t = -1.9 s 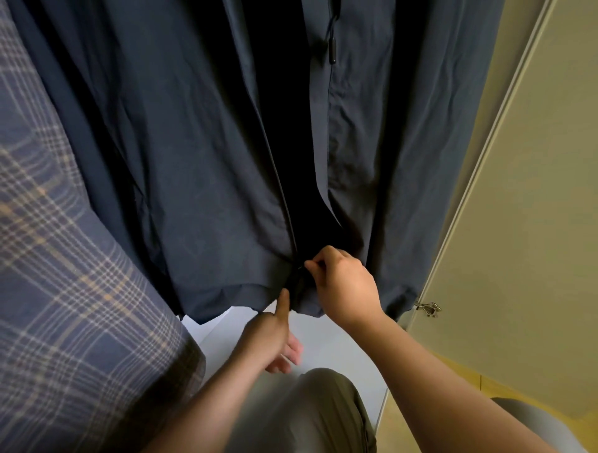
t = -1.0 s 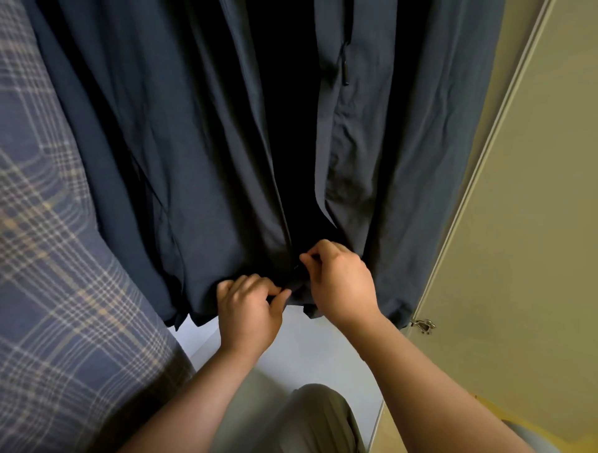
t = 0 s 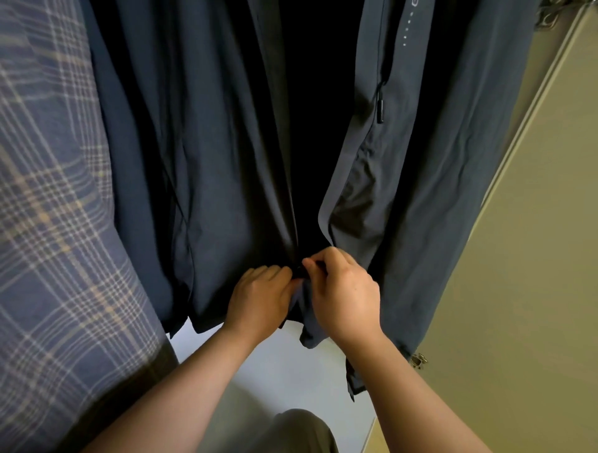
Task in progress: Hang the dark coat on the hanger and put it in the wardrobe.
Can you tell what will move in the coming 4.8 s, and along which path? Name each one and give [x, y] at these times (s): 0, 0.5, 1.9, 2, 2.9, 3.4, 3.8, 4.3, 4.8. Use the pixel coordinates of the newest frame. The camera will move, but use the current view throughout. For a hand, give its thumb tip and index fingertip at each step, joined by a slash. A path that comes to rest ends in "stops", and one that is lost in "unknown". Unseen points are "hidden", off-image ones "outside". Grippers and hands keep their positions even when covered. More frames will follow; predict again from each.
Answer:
dark zip-up coat: [294, 149] [290, 150] [290, 130] [288, 128] [293, 116] [297, 111] [308, 116] [327, 104] [330, 97]
left hand: [290, 275]/[279, 291] [295, 252]/[281, 274] [296, 200]/[280, 223] [298, 193]/[280, 214] [313, 141]/[295, 167] [293, 143]/[281, 173] [310, 98]/[288, 114] [308, 85]/[291, 106] [331, 6]/[312, 34]
right hand: [310, 256]/[314, 263] [309, 243]/[315, 250] [330, 157]/[334, 167] [330, 160]/[331, 170] [326, 133]/[329, 140] [343, 53]/[348, 68] [336, 32]/[344, 46] outside outside

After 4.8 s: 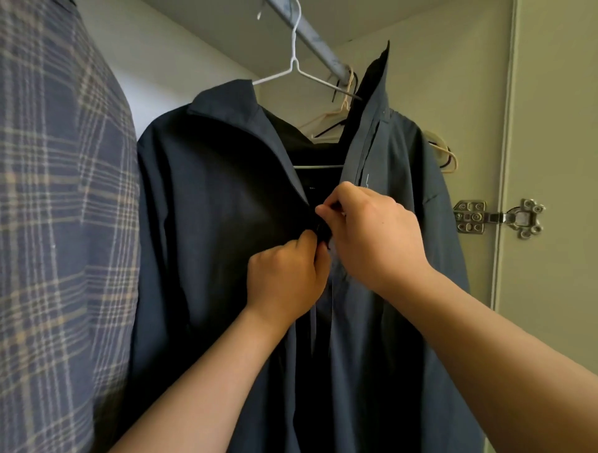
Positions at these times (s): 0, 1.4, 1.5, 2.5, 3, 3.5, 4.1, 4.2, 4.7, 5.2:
dark zip-up coat: [322, 308] [316, 274] [314, 268] [322, 252] [311, 247] [303, 248] [302, 240] [301, 237] [302, 252] [304, 256]
left hand: [318, 243]/[306, 258] [314, 176]/[298, 196] [321, 155]/[301, 175] [309, 154]/[295, 187] [256, 75]/[245, 87] [252, 53]/[252, 86] [233, 78]/[253, 77] [233, 81]/[250, 82] [207, 87]/[191, 122] [194, 116]/[203, 131]
right hand: [320, 201]/[328, 204] [319, 106]/[335, 116] [320, 106]/[336, 117] [346, 23]/[350, 17] outside/[356, 62] [367, 86]/[367, 94] [343, 55]/[342, 74] [329, 39]/[326, 58] [382, 73]/[386, 105] [421, 126]/[423, 109]

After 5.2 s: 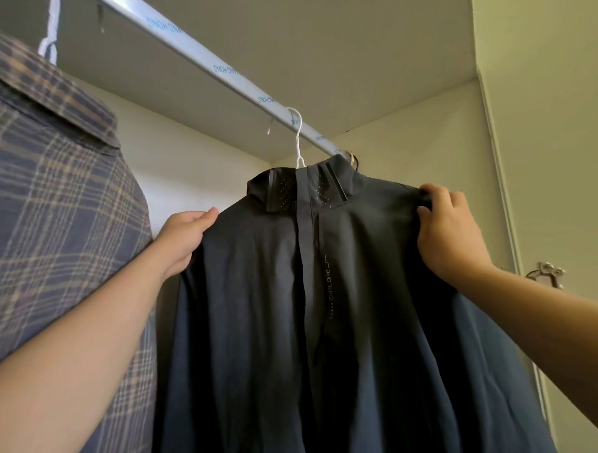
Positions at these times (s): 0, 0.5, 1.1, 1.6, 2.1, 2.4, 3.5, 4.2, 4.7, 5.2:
dark zip-up coat: [327, 336] [332, 334] [338, 333] [343, 324] [358, 317] [379, 302] hidden hidden [368, 233] [359, 218]
left hand: [219, 210]/[226, 221] [211, 228]/[218, 231] [205, 231]/[220, 218] [238, 234]/[242, 219] [219, 231]/[223, 223] [224, 222]/[221, 226] unknown
right hand: [423, 205]/[422, 189] [417, 179]/[407, 180] [437, 197]/[434, 204] [438, 217]/[425, 211] [426, 227]/[416, 226] [443, 219]/[431, 224] unknown

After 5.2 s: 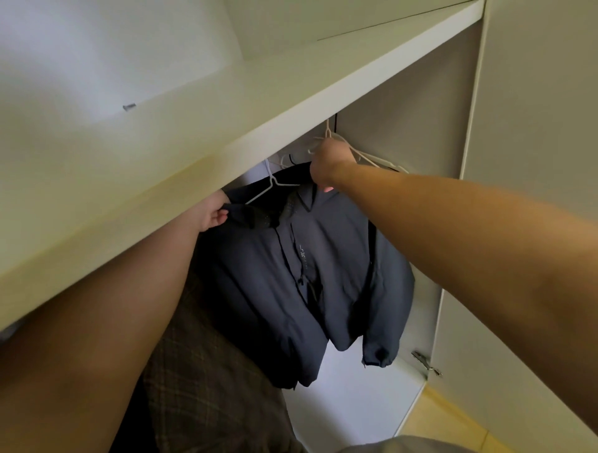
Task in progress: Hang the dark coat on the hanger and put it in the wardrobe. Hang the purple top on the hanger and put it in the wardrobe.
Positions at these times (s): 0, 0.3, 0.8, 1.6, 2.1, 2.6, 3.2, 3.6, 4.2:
dark zip-up coat: [304, 271] [300, 273] [300, 272] [307, 276] [302, 273] [301, 266] [306, 276] [305, 273] [300, 302]
white wire hanger: [273, 183] [273, 183] [273, 183] [273, 183] [273, 183] [273, 183] [273, 183] [273, 183] [255, 174]
left hand: [226, 205]/[228, 201] [228, 198]/[226, 200] [213, 197]/[222, 199] [229, 209]/[234, 218] [197, 258]/[201, 252] [197, 253]/[198, 253] [192, 257]/[197, 259] [221, 222]/[215, 201] [254, 180]/[260, 189]
right hand: [323, 178]/[322, 181] [315, 167]/[314, 169] [315, 161]/[318, 161] [321, 186]/[325, 192] [362, 217]/[360, 207] [381, 212]/[375, 202] [389, 216]/[382, 206] [348, 209]/[349, 194] [295, 241]/[307, 240]

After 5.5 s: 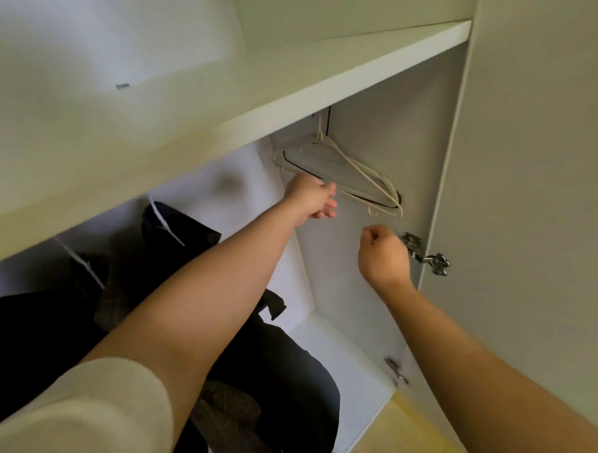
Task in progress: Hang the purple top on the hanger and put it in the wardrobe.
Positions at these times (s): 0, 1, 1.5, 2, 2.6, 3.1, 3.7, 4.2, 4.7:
peach plastic hanger: [338, 170] [314, 176] [428, 299] hidden hidden hidden hidden hidden hidden
left hand: [331, 187]/[330, 197] [358, 167]/[362, 184] [482, 291]/[487, 313] outside unknown
right hand: [370, 233]/[364, 232] [417, 228]/[415, 213] [596, 352]/outside unknown

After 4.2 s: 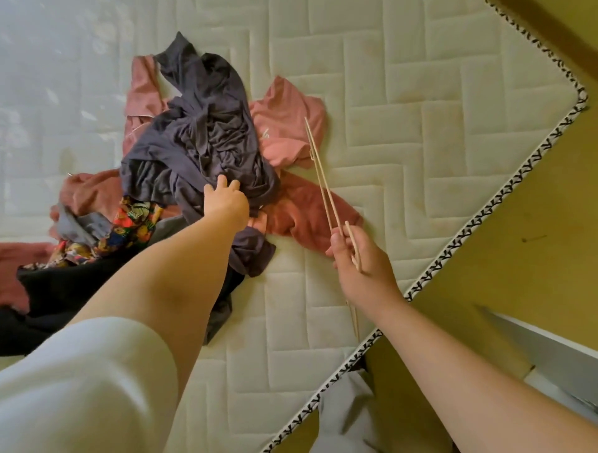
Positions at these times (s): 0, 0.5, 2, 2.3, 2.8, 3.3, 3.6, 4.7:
peach plastic hanger: [338, 229] [335, 248] hidden hidden hidden hidden hidden hidden
purple long-sleeved top: [201, 145] [198, 146] [482, 197] [459, 150] [423, 105] [457, 127] [416, 144] [387, 257]
left hand: [239, 212]/[238, 204] [228, 209]/[231, 193] unknown
right hand: [335, 232]/[329, 235] [324, 244]/[325, 250] unknown

